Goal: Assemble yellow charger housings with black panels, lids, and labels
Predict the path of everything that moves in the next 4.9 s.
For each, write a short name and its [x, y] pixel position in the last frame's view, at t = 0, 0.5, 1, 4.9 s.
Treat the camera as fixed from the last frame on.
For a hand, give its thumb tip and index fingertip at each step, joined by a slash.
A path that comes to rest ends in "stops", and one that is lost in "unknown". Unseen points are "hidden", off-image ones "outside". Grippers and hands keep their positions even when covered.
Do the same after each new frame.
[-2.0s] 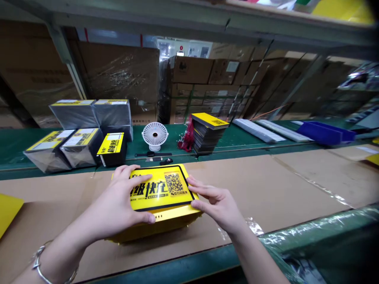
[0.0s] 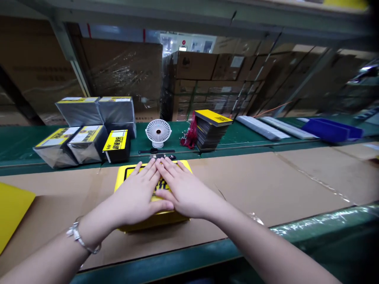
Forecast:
yellow plastic charger housing: [154, 197] [155, 196] [160, 194] [324, 168]
left hand: [173, 203]/[167, 166] [169, 199]/[163, 165] [118, 220]/[122, 197] unknown
right hand: [159, 188]/[157, 162] [157, 195]/[155, 165] [187, 213]/[186, 198] unknown

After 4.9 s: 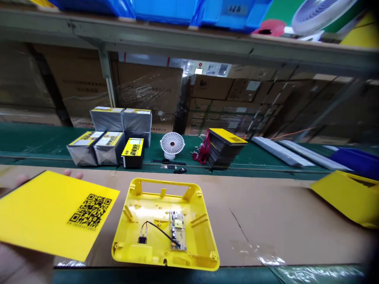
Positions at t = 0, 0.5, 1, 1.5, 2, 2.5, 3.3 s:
yellow plastic charger housing: [165, 225] [165, 225] [165, 225] [165, 225] [176, 231] [181, 229] [181, 228]
yellow and black QR code panel with wires: hidden [110, 203] [168, 175] [169, 177] [166, 181] [166, 189] [164, 190]

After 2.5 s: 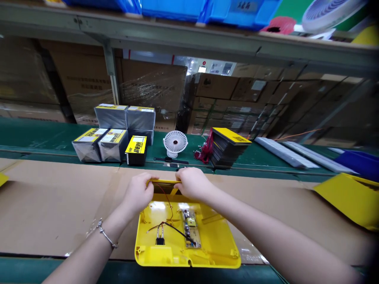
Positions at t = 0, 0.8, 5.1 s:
yellow plastic charger housing: [185, 226] [185, 225] [195, 203]
yellow and black QR code panel with wires: [169, 186] [167, 188] [194, 202]
yellow label with black Chinese lettering: [136, 144] [136, 144] [160, 187]
left hand: [151, 181]/[159, 178] [157, 179]/[152, 180] [149, 160]/[150, 164]
right hand: [176, 185]/[181, 182] [174, 192]/[172, 191] [179, 177]/[184, 181]

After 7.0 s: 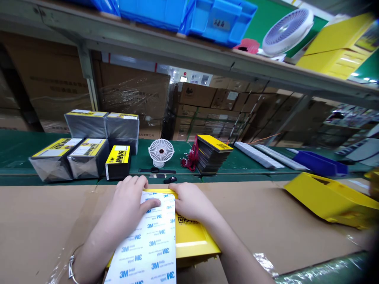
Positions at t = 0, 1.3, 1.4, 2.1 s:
yellow label with black Chinese lettering: [147, 240] [145, 244] [145, 244] [150, 250]
left hand: [157, 198]/[149, 193] [152, 187]/[145, 188] [150, 186]/[144, 185] [151, 185]/[142, 197]

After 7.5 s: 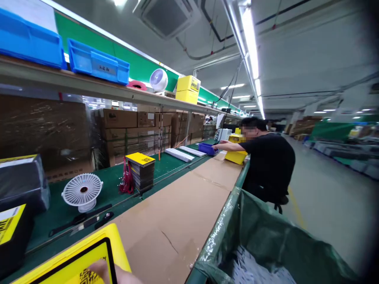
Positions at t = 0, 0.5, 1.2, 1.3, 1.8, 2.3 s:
yellow plastic charger housing: [83, 264] [83, 264] [83, 264] [83, 264] [83, 264] outside
yellow and black QR code panel with wires: [83, 272] [83, 272] [83, 272] [83, 272] [83, 272] [91, 261]
yellow label with black Chinese lettering: [74, 270] outside outside outside outside outside
right hand: [70, 269]/[85, 239] outside/[91, 269] outside/[106, 261] outside/[107, 260] [109, 283]/[108, 258] outside/[110, 228]

